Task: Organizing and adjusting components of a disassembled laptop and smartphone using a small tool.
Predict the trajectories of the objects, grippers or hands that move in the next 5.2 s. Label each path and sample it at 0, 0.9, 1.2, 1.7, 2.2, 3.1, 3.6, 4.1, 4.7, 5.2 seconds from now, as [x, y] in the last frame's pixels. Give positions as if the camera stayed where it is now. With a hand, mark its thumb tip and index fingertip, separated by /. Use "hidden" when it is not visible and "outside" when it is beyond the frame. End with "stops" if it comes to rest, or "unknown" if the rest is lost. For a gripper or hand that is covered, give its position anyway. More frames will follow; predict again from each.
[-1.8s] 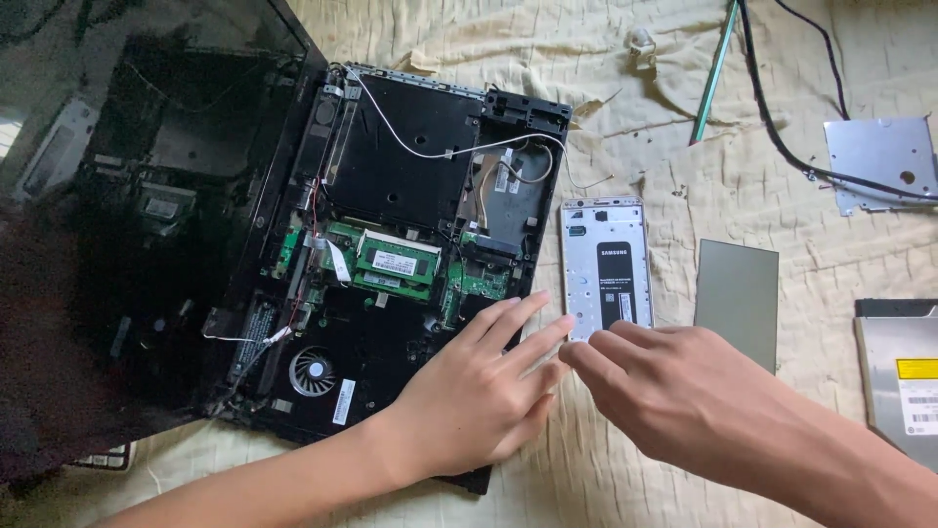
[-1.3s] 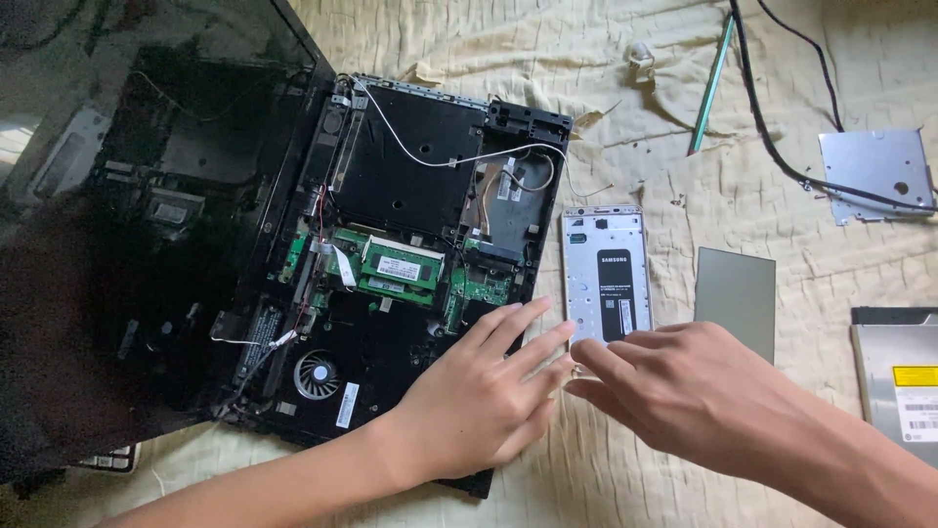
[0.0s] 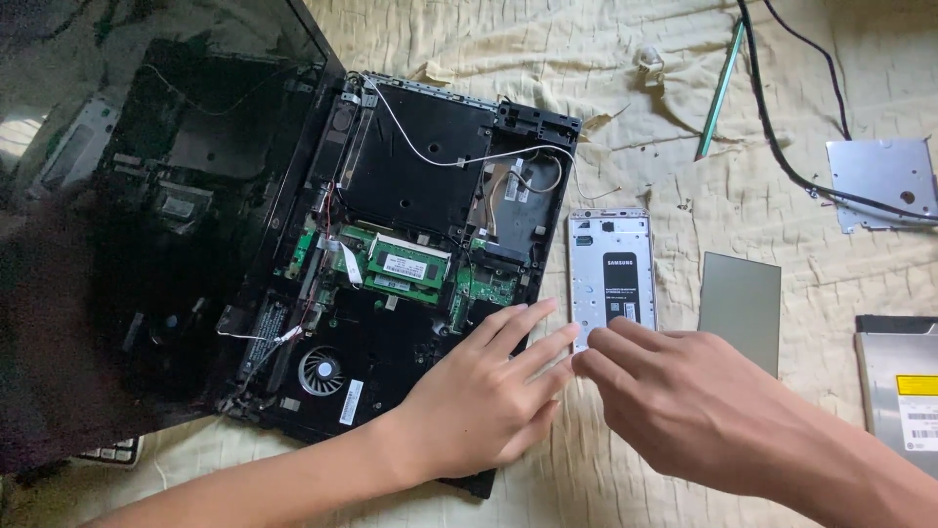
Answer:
right hand: [616, 398]/[601, 377] [585, 388]/[601, 374] [609, 398]/[589, 369] [604, 394]/[600, 380] [601, 394]/[587, 364] [606, 395]/[594, 375] [585, 368]/[588, 357] [609, 397]/[592, 372] [599, 384]/[579, 347] [590, 375]/[586, 355]

